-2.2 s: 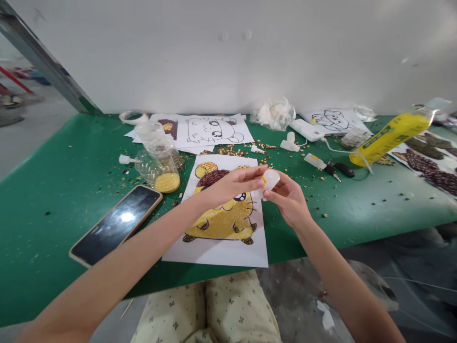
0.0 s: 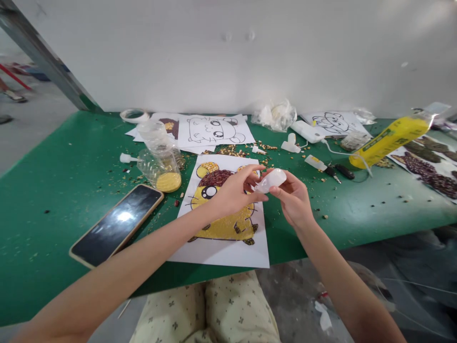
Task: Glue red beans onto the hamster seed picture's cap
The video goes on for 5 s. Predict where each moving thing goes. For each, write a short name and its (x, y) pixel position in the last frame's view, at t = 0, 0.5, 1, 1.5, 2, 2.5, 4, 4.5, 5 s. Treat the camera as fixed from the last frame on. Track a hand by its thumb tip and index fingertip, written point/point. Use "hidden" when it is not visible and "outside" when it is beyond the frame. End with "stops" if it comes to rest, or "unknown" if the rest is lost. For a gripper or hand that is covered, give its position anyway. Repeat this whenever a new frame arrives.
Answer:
white glue nozzle cap: (259, 188) (260, 188) (260, 188) (261, 188) (260, 198) (258, 192) (263, 189) (258, 195) (259, 194)
left hand: (269, 199)/(268, 169) (272, 202)/(274, 188) (267, 196)/(262, 200) (272, 197)/(266, 172) (270, 189)/(277, 174) (274, 204)/(279, 179) (274, 196)/(272, 181) (262, 187)/(268, 172) (274, 201)/(278, 174)
right hand: (267, 187)/(269, 173) (260, 193)/(264, 188) (258, 190)/(263, 192) (268, 180)/(271, 179) (270, 192)/(266, 174) (263, 192)/(265, 179) (267, 181)/(268, 182) (268, 185)/(263, 174) (264, 189)/(266, 181)

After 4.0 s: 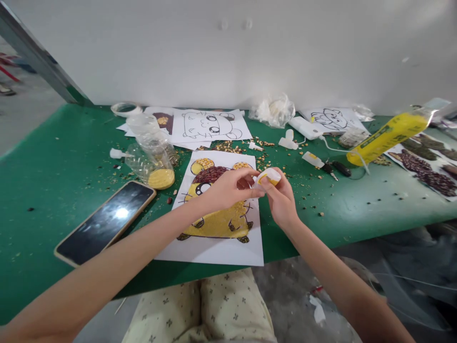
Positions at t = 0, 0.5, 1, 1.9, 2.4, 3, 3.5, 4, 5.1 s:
small glue bottle with yellow label: (268, 177) (263, 176) (263, 180) (261, 179) (282, 174) (317, 222) (361, 253) (294, 232) (250, 189)
white glue nozzle cap: (257, 187) (253, 193) (253, 191) (265, 188) (271, 186) (299, 233) (321, 267) (283, 262) hidden
left hand: (268, 194)/(267, 178) (256, 184)/(263, 169) (268, 199)/(273, 171) (265, 192)/(266, 185) (253, 165)/(257, 152) (171, 244)/(185, 235) (139, 268)/(158, 254) (134, 270)/(152, 258) (259, 211)/(260, 192)
right hand: (262, 178)/(263, 179) (263, 183)/(257, 171) (258, 187)/(261, 178) (253, 185)/(262, 186) (272, 173)/(280, 164) (325, 190)/(316, 216) (371, 226)/(326, 245) (279, 226)/(288, 231) (245, 194)/(246, 185)

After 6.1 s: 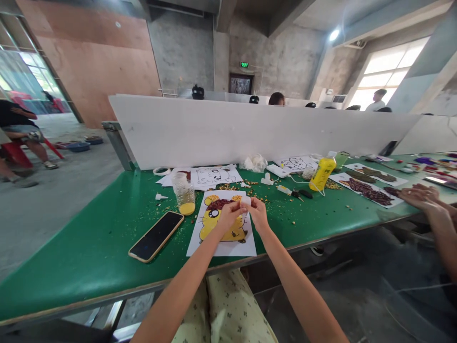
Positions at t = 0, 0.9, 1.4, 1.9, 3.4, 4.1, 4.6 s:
white glue nozzle cap: hidden (241, 206) (239, 206) (241, 206) (234, 209) stops
left hand: (248, 209)/(247, 211) (246, 209)/(243, 199) (244, 209)/(240, 198) (244, 209)/(242, 205) (243, 206)/(243, 203) (242, 211)/(239, 210) (234, 212)/(233, 210)
right hand: (242, 203)/(246, 204) (253, 198)/(248, 191) (251, 199)/(246, 190) (248, 200)/(247, 195) (235, 200)/(240, 205) (232, 201)/(238, 201) (236, 208)/(240, 198)

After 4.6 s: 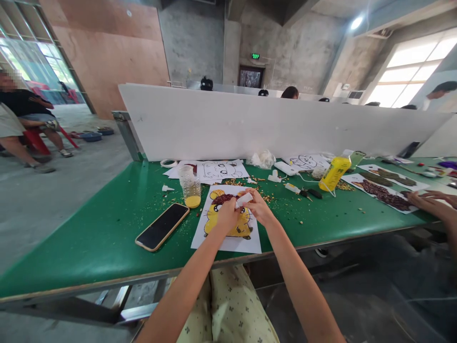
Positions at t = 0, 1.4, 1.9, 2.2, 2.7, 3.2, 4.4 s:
small glue bottle with yellow label: (244, 199) (255, 195) (256, 194) (255, 195) (259, 195) (263, 194) (265, 193)
left hand: (239, 207)/(238, 205) (249, 206)/(245, 208) (250, 207)/(245, 209) (251, 208)/(247, 208) (250, 209)/(251, 196) (251, 209)/(246, 188) (253, 209)/(245, 186)
right hand: (242, 203)/(246, 193) (252, 199)/(256, 189) (256, 192)/(257, 187) (259, 189)/(256, 189) (265, 186)/(258, 187) (267, 185)/(260, 187) (272, 184)/(262, 187)

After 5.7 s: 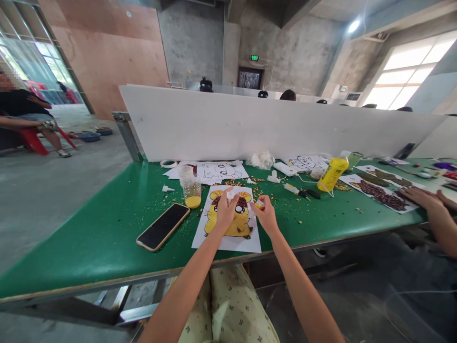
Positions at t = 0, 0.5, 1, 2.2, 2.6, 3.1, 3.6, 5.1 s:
small glue bottle with yellow label: (258, 205) (259, 205) (258, 206) (257, 203) (256, 202) (257, 202) (256, 204) (268, 206)
white glue nozzle cap: (231, 194) (232, 200) (232, 200) (232, 200) (238, 206) hidden hidden (232, 207)
left hand: (237, 194)/(236, 194) (239, 199)/(236, 204) (239, 199)/(237, 204) (239, 201)/(236, 199) (236, 209)/(240, 198) (248, 212)/(255, 204) (246, 213)/(253, 208) (247, 227)/(251, 221)
right hand: (250, 203)/(258, 203) (250, 205)/(258, 207) (249, 205)/(254, 207) (249, 202)/(257, 203) (256, 190)/(255, 198) (257, 193)/(257, 199) (256, 193)/(257, 200) (271, 196)/(273, 204)

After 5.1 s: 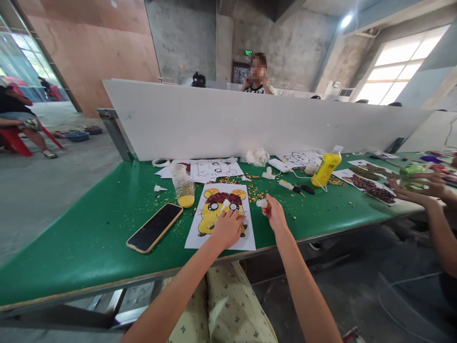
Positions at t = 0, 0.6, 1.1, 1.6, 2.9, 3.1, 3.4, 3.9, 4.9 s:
left hand: (241, 225)/(246, 218) (243, 226)/(245, 217) (237, 227)/(243, 215) (235, 230)/(241, 218) (239, 227)/(240, 211) (239, 226)/(242, 214) (239, 226)/(242, 212) (232, 221)/(236, 209) (222, 222)/(233, 213)
right hand: (265, 193)/(267, 201) (261, 194)/(263, 201) (264, 196)/(264, 201) (262, 202)/(263, 202) stops

